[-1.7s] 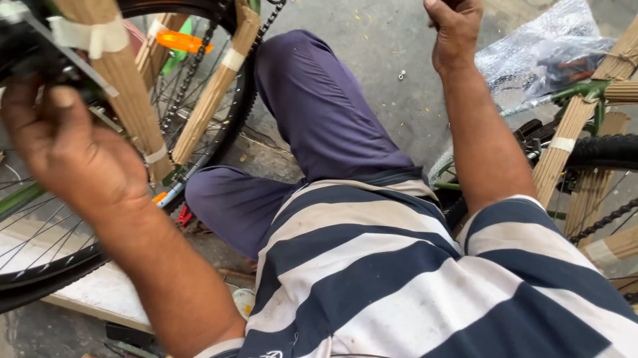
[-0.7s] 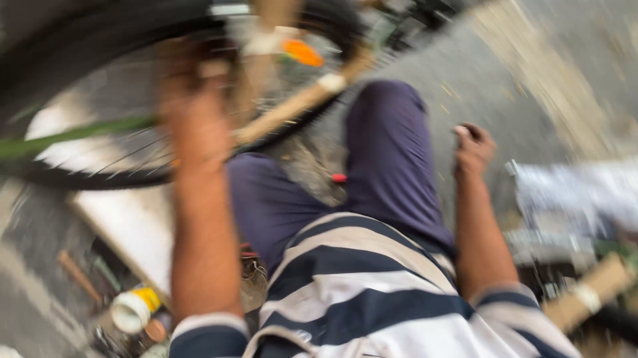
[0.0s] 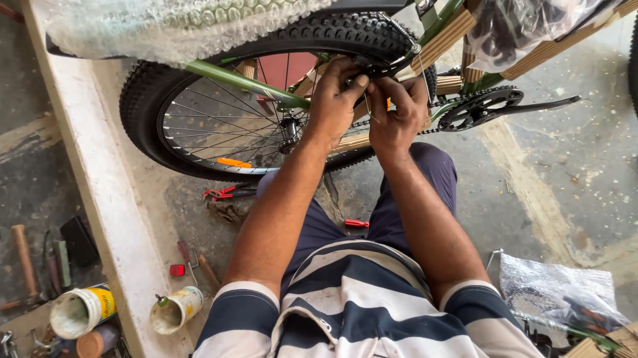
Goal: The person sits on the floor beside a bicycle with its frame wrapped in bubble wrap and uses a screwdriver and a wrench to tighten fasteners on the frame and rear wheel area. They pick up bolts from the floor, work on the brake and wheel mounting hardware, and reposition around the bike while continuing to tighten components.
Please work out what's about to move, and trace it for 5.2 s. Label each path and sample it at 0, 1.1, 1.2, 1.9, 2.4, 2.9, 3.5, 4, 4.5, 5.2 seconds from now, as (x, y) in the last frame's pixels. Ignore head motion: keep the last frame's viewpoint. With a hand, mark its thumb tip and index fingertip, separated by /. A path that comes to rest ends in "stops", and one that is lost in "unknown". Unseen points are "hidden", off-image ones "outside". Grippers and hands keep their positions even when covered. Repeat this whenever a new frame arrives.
small silver washer: hidden (387, 134) (389, 120) hidden hidden hidden hidden hidden hidden hidden
small silver nut: hidden hidden hidden hidden hidden hidden (474, 225) (457, 238) (473, 173) (403, 131)
left hand: (365, 79)/(361, 62) (366, 81)/(363, 66) (366, 80)/(363, 65) (368, 79)/(364, 63) (369, 79)/(365, 64) (368, 78)/(364, 64) (330, 98)/(337, 83) (323, 90)/(317, 73) (336, 96)/(331, 73) (369, 84)/(362, 66)
right hand: (371, 84)/(380, 80) (400, 153)/(396, 139) (405, 146)/(402, 127) (391, 113)/(392, 106) (376, 85)/(380, 83) (373, 89)/(382, 85) (439, 171)/(453, 168) (448, 239)/(460, 235) (463, 183)/(472, 179) (412, 140)/(413, 130)

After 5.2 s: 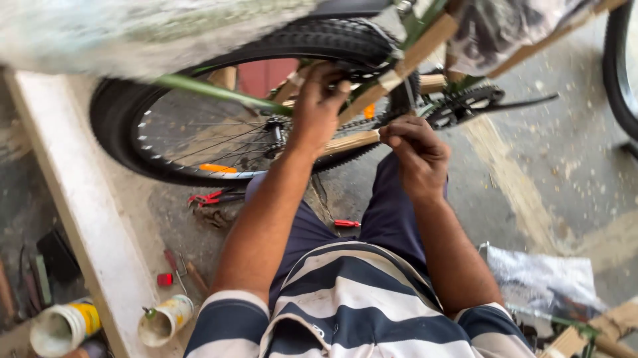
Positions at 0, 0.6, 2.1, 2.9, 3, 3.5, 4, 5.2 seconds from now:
small silver nut: (382, 132) (348, 89) hidden hidden hidden hidden hidden hidden
right hand: (393, 139)/(393, 129) (359, 90)/(371, 93) (355, 89)/(361, 81) (353, 90)/(358, 79) (353, 92)/(360, 80) (358, 87)/(363, 84) (356, 89)/(362, 95) (352, 88)/(359, 79)

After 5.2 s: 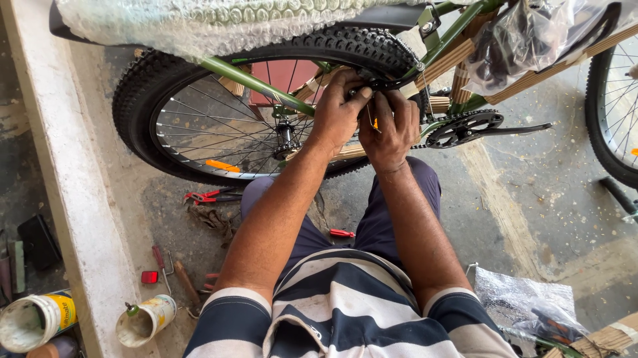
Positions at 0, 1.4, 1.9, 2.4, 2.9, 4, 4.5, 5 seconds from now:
bent silver wrench: (470, 268) (470, 268) (470, 268) (470, 268) (470, 268) (470, 268) (462, 284) (488, 189)
left hand: (367, 89)/(364, 76) (364, 89)/(366, 77) (364, 89)/(367, 79) (365, 88)/(367, 77) (366, 88)/(367, 78) (342, 99)/(346, 85) (319, 104)/(322, 88) (364, 98)/(363, 78)
right hand: (369, 99)/(378, 91) (370, 98)/(379, 90) (370, 99)/(378, 91) (369, 95)/(378, 89) (372, 98)/(378, 90) (428, 181)/(437, 175) (451, 280)/(472, 284) (476, 192)/(484, 188)

